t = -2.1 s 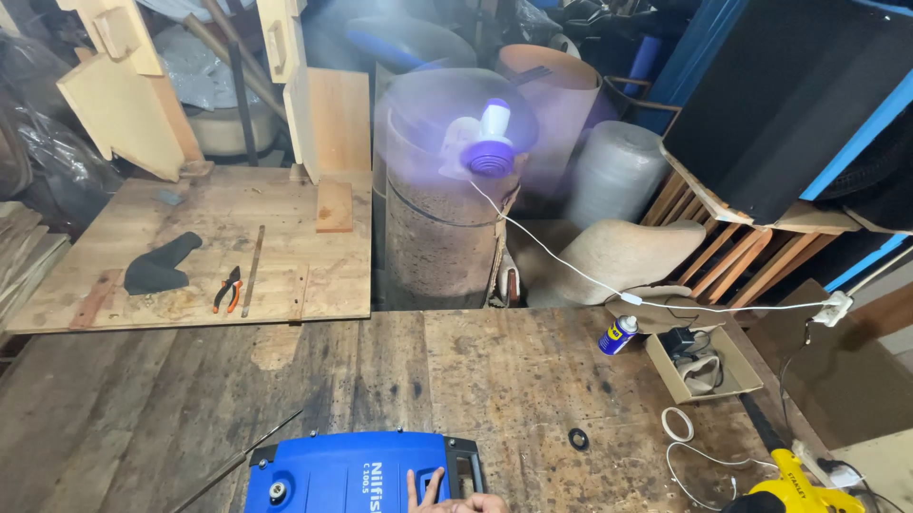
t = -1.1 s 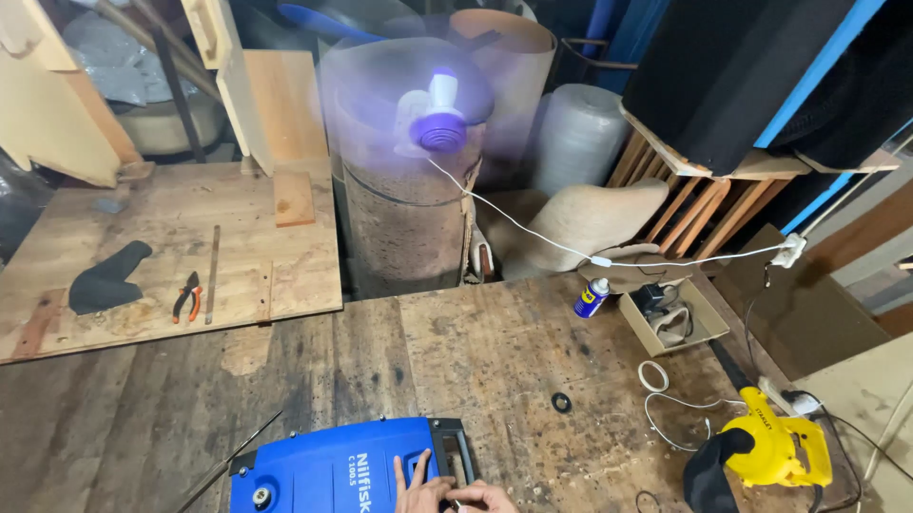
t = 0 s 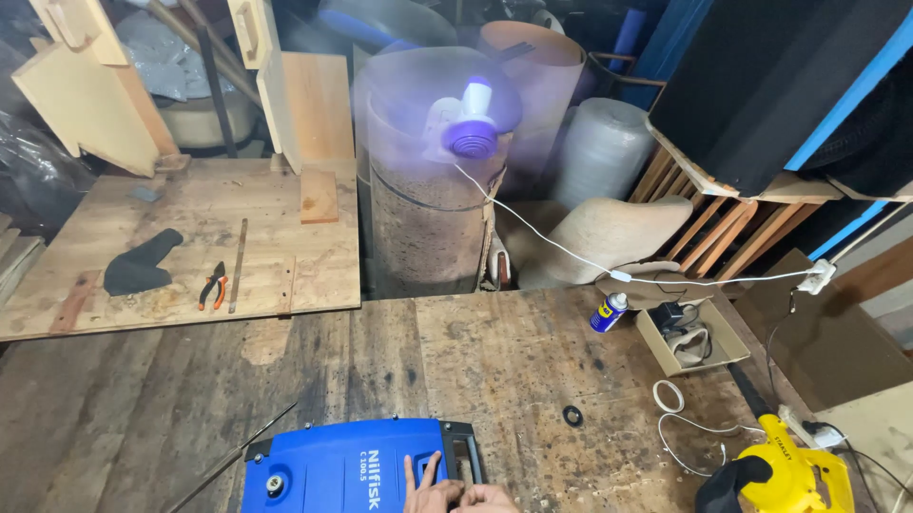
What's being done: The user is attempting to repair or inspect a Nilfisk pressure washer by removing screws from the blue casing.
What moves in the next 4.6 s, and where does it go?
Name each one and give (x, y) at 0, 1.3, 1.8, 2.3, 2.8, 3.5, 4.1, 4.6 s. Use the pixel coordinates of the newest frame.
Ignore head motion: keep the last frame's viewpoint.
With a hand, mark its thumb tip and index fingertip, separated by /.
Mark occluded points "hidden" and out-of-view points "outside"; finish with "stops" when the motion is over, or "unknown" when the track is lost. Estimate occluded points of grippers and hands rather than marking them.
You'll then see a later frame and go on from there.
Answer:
small silver hex key: hidden (463, 505) hidden hidden hidden outside outside outside
left hand: (464, 498)/(460, 494) (461, 501)/(460, 487) (454, 495)/(449, 495) (461, 510)/(459, 502) outside/(463, 502) outside/(292, 495) (253, 505)/(260, 502) outside
right hand: (459, 508)/(464, 507) (469, 494)/(460, 484) (447, 497)/(451, 485) (456, 504)/(452, 501) (484, 497)/(471, 498) outside/(467, 511) outside outside

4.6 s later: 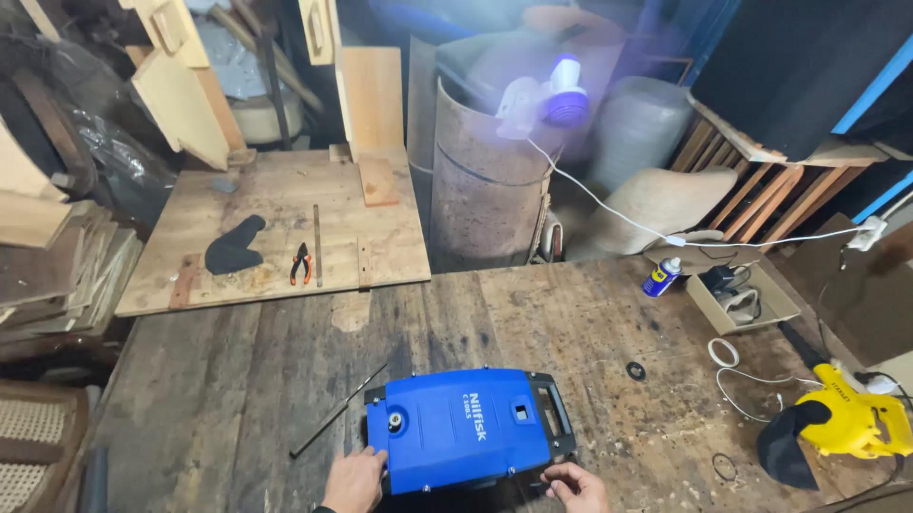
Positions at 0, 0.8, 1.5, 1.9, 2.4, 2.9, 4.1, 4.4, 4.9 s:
small silver hex key: (546, 483) (519, 474) (514, 460) (513, 459) (505, 459) hidden (512, 457) stops
left hand: (381, 471)/(380, 463) (395, 508)/(406, 436) (397, 493)/(405, 433) (399, 489)/(406, 428) (443, 440)/(432, 404) (475, 435)/(446, 384) stops
right hand: (554, 479)/(546, 470) (534, 471)/(534, 463) (538, 467)/(521, 447) (528, 456)/(522, 449) (513, 459)/(506, 451) (444, 501)/(473, 426) (529, 458)/(517, 446) stops

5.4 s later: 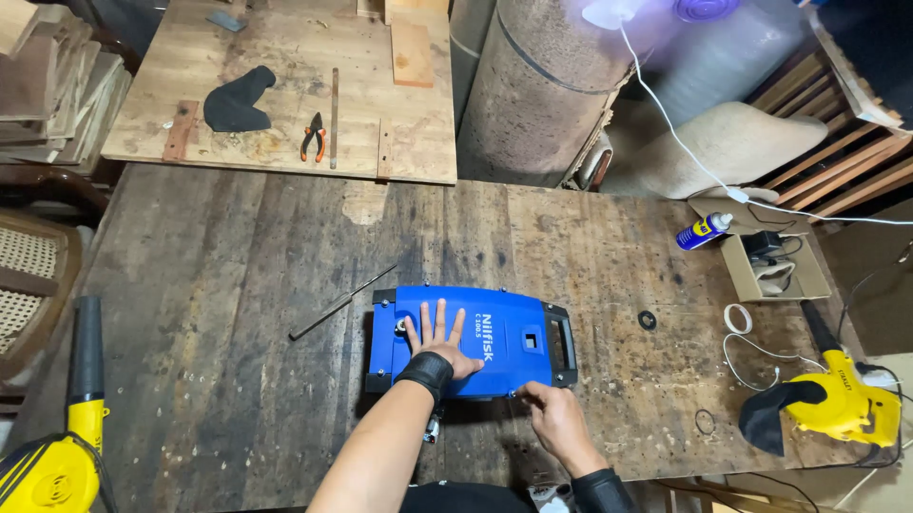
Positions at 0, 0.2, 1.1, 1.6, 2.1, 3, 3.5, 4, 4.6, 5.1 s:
right hand: (537, 402)/(521, 390) (528, 397)/(521, 391) (511, 388)/(524, 394) (524, 394)/(531, 388) (526, 388)/(531, 378) (528, 375)/(525, 367) (531, 394)/(533, 386) (528, 385)/(535, 403) (533, 404)/(530, 394) (546, 407)/(529, 385)

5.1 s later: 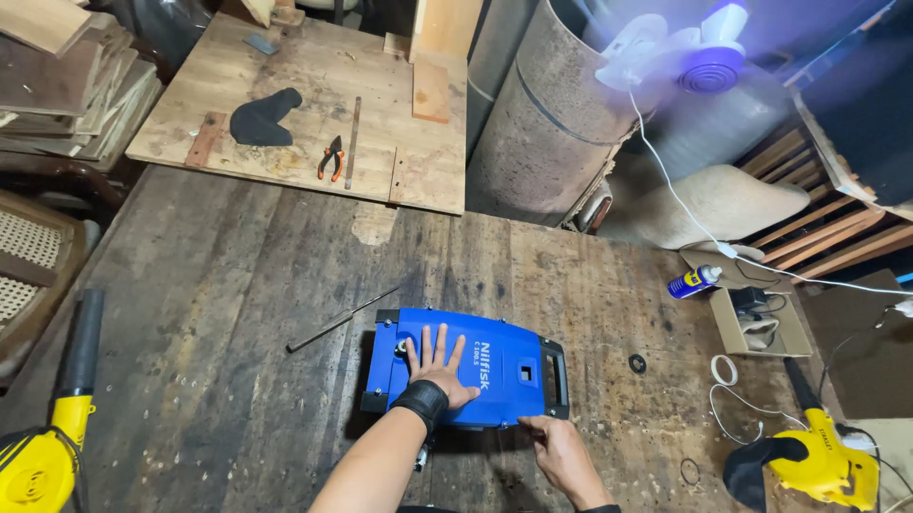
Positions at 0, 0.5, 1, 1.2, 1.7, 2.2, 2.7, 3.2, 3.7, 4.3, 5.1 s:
right hand: (540, 442)/(523, 419) (541, 441)/(521, 420) (542, 448)/(514, 422) (537, 446)/(516, 427) (525, 429)/(516, 415) (540, 447)/(513, 419) (528, 431)/(518, 422) (521, 438)/(522, 428) (535, 441)/(521, 427) (530, 432)/(523, 425) (520, 417)/(522, 415)

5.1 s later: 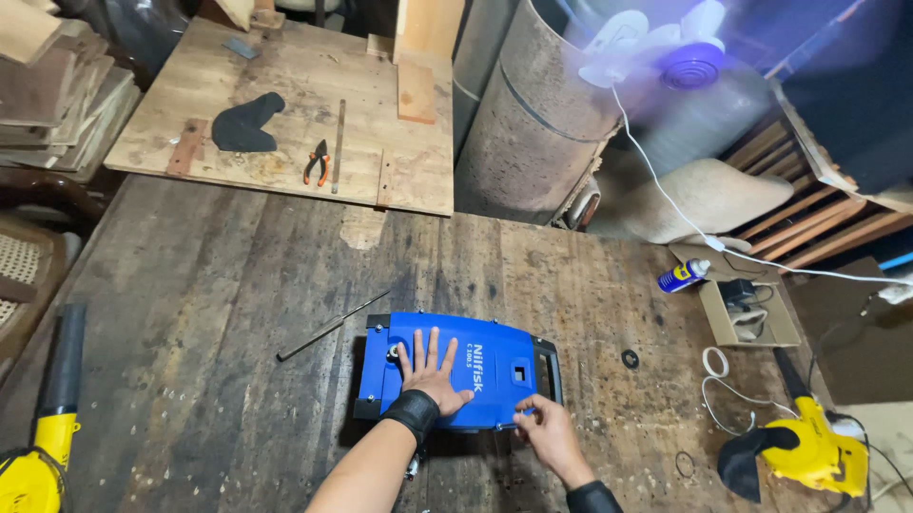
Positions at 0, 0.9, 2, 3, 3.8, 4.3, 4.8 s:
small silver hex key: (509, 425) (506, 421) (507, 423) (504, 425) (503, 422) (514, 421) (554, 436)
right hand: (516, 414)/(517, 413) (512, 416)/(522, 435) (516, 426)/(514, 418) (509, 427)/(506, 423) (502, 417)/(519, 422) (524, 414)/(529, 412) (548, 441)/(554, 439)

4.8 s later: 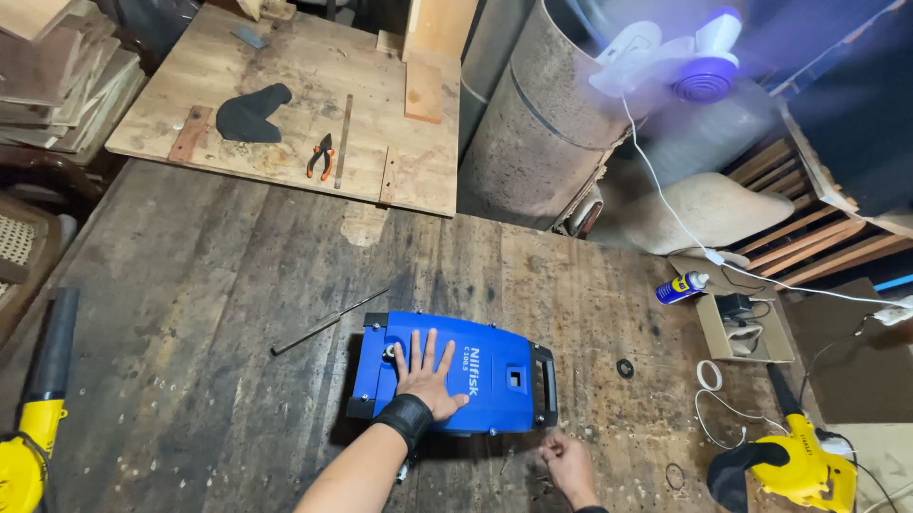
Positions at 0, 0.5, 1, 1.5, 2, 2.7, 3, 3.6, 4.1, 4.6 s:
small silver hex key: (548, 439) (504, 451) (502, 448) (508, 434) (509, 429) (507, 435) (506, 436) (504, 439) (473, 443) (472, 433)
left hand: (469, 396)/(448, 336) (479, 391)/(458, 332) (483, 383)/(456, 326) (477, 385)/(453, 328) (475, 390)/(453, 330) (471, 403)/(451, 328) stops
right hand: (542, 443)/(547, 442) (500, 462)/(516, 465) (504, 461)/(515, 459) (517, 445)/(520, 439) (518, 435)/(519, 431) (517, 442)/(519, 439) (516, 443)/(519, 438) (510, 450)/(515, 453) (479, 436)/(481, 451) (476, 432)/(499, 433)

